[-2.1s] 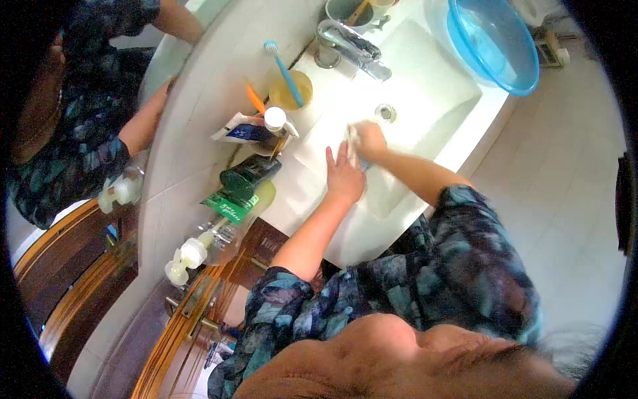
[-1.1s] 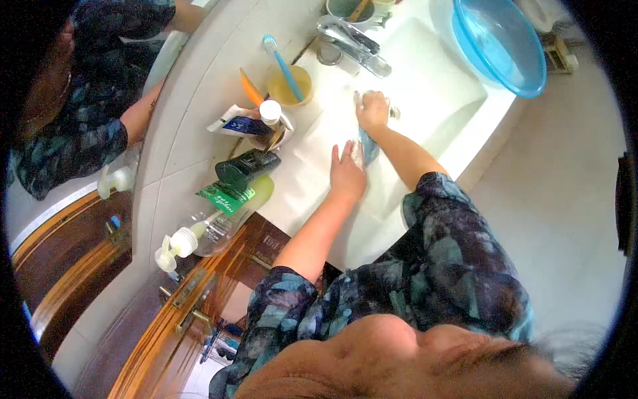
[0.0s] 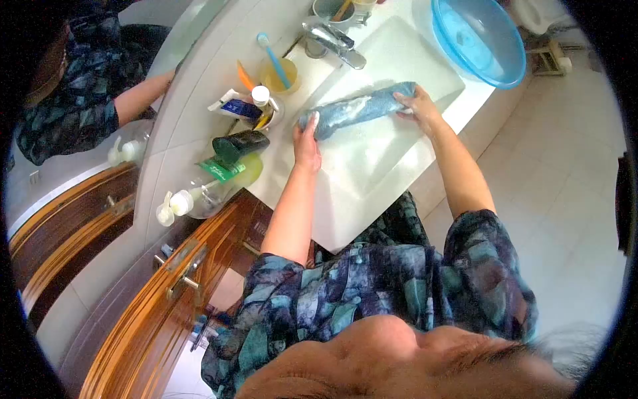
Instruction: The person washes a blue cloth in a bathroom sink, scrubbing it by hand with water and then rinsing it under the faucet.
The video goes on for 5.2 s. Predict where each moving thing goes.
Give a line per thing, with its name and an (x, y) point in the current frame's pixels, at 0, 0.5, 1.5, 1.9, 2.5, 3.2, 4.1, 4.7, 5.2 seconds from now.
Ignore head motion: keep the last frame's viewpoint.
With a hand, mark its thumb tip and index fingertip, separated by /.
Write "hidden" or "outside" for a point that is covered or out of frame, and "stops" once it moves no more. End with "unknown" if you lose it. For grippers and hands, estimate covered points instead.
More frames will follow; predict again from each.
blue cloth: (357, 109) (339, 110) (345, 116) (343, 108) (341, 120) (358, 111) (348, 138) (347, 157) (391, 49)
left hand: (316, 116)/(312, 110) (345, 144)/(335, 115) (344, 135)/(339, 117) (338, 138)/(336, 119) (342, 143)/(332, 119) (343, 134)/(339, 119) (326, 130)/(323, 119) (333, 132)/(331, 123) (319, 133)/(317, 123)
right hand: (394, 94)/(401, 88) (339, 106)/(354, 92) (339, 94)/(345, 94) (339, 80)/(345, 77) (334, 104)/(332, 93) (358, 138)/(355, 131) (374, 143)/(369, 133) (353, 185)/(343, 169) (381, 71)/(388, 55)

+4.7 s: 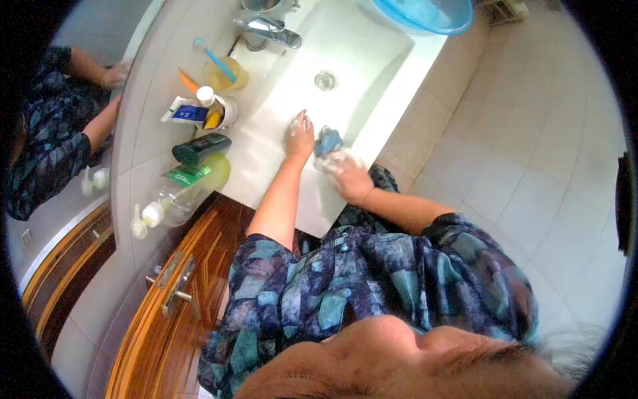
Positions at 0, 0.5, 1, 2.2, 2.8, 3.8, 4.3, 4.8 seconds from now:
blue cloth: (328, 147) (358, 23) (259, 106) (310, 109) (319, 94) (326, 92) (339, 100) (315, 103)
left hand: (309, 123)/(306, 113) (294, 126)/(290, 115) (261, 136)/(257, 128) (322, 122)/(301, 101) (323, 119)/(312, 101) (334, 122)/(326, 105) (325, 100)/(314, 78) (321, 127)/(303, 111)
right hand: (340, 176)/(326, 160) (352, 48)/(357, 29) (260, 133)/(255, 114) (307, 115)/(305, 101) (314, 91)/(312, 76) (318, 72)/(322, 61) (342, 111)/(344, 112) (312, 85)/(315, 66)

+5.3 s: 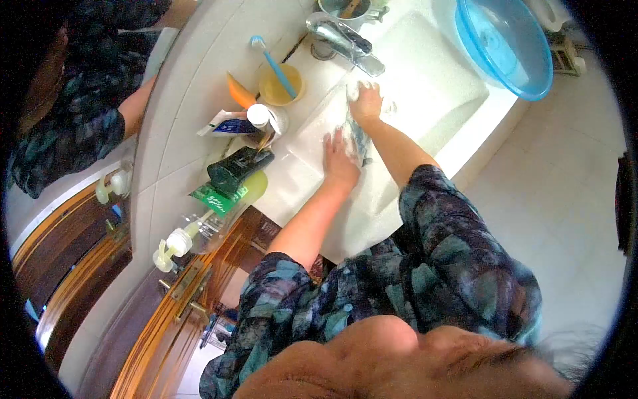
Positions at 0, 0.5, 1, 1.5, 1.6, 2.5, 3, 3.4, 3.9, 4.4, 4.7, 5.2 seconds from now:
blue cloth: (358, 133) (365, 131) (357, 135) (333, 145) (329, 148) (297, 138) (313, 130) (308, 143) (282, 146) (292, 149) (289, 149) (315, 143)
chrome faucet handle: (334, 34) (334, 34) (334, 34) (264, 78) (250, 80) (222, 83) stops
left hand: (353, 157)/(349, 138) (358, 160)/(353, 135) (350, 160)/(347, 135) (328, 149)/(334, 142) (319, 148)/(328, 141) (292, 144)/(280, 126) (291, 159)/(288, 143) (281, 147)/(298, 144) (277, 144)/(291, 140) (271, 144)/(291, 149) (278, 161)/(269, 154) (312, 164)/(301, 151)
right hand: (349, 107)/(354, 92) (358, 98)/(366, 85) (352, 97)/(360, 89) (289, 87)/(297, 89) (278, 92)/(288, 87) (283, 138)/(284, 130) (344, 123)/(339, 113) (311, 140)/(325, 125) (271, 153)/(286, 146) (291, 150)/(293, 137) (315, 151)/(303, 149) (320, 138)/(333, 119)

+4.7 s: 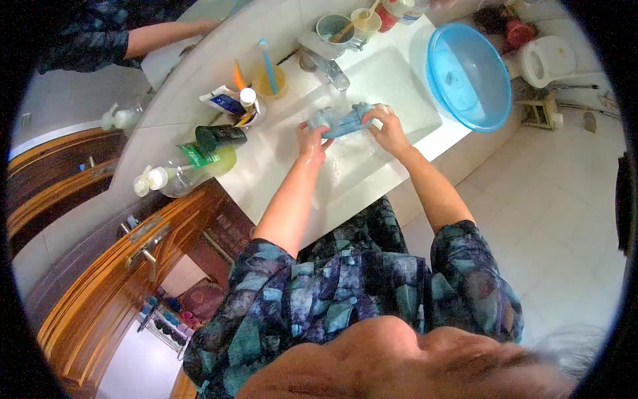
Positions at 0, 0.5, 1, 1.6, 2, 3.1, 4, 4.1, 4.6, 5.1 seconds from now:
blue cloth: (344, 121) (349, 127) (344, 131) (344, 125) (315, 83) (329, 131) (332, 135) (336, 127) (318, 140) (331, 122)
left hand: (327, 129)/(313, 122) (344, 144)/(333, 131) (333, 116)/(344, 121) (330, 129)/(336, 130) (320, 142)/(322, 141) (313, 129)/(308, 127) (318, 119)/(330, 119) (311, 117)/(323, 117) (308, 120)/(323, 118) (314, 125)/(312, 124)
right hand: (372, 128)/(365, 123) (357, 123)/(367, 112) (328, 147)/(328, 139) (357, 114)/(362, 107) (312, 82)/(316, 68) (351, 127)/(343, 110) (325, 110)/(335, 111) (343, 100)/(354, 103) (299, 157)/(303, 143) (351, 115)/(350, 112)

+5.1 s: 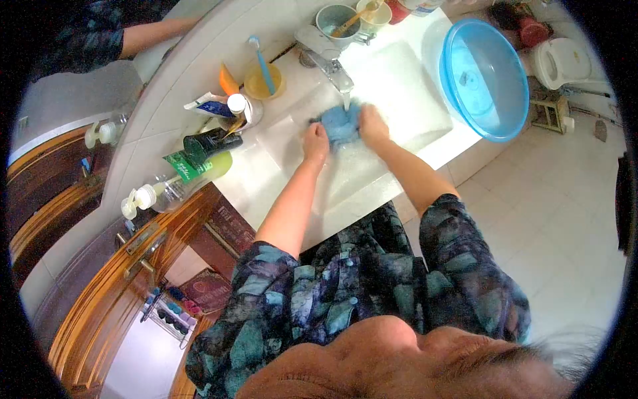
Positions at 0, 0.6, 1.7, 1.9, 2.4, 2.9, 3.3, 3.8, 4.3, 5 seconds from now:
blue cloth: (340, 124) (348, 125) (350, 145) (348, 159) (354, 146) (333, 118) (335, 119) (356, 121) (346, 132) (348, 118)
left hand: (323, 127)/(320, 126) (322, 139)/(323, 128) (352, 149)/(345, 137) (348, 157)/(340, 140) (353, 144)/(348, 124) (321, 105)/(333, 108) (335, 107)/(348, 107) (332, 116)/(336, 111) (329, 151)/(326, 144) (327, 120)/(318, 117)
right hand: (361, 118)/(361, 114) (376, 127)/(372, 118) (367, 135)/(364, 133) (366, 129)/(366, 126) (347, 118)/(336, 132) (330, 110)/(332, 103) (321, 133)/(326, 122) (372, 97)/(379, 96) (369, 141)/(364, 134) (363, 112)/(376, 92)

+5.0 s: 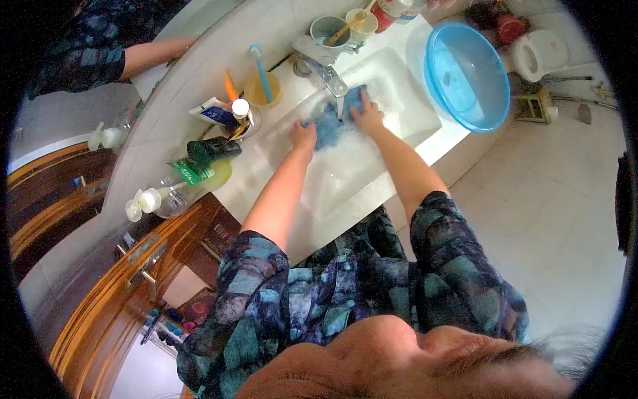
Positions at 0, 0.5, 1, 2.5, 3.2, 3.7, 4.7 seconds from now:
blue cloth: (334, 118) (323, 142) (339, 128) (346, 119) (370, 114) (327, 134) (308, 143)
left hand: (314, 120)/(305, 119) (311, 119)/(328, 121) (311, 118)/(326, 122) (327, 136)/(322, 131) (330, 146)/(331, 143) (324, 120)/(332, 123) (298, 117)/(319, 124)
right hand: (348, 111)/(359, 92) (301, 164)/(304, 155) (352, 96)/(361, 95) (362, 99)/(355, 95) (397, 133)/(392, 122) (335, 138)/(329, 118) (310, 156)/(300, 141)

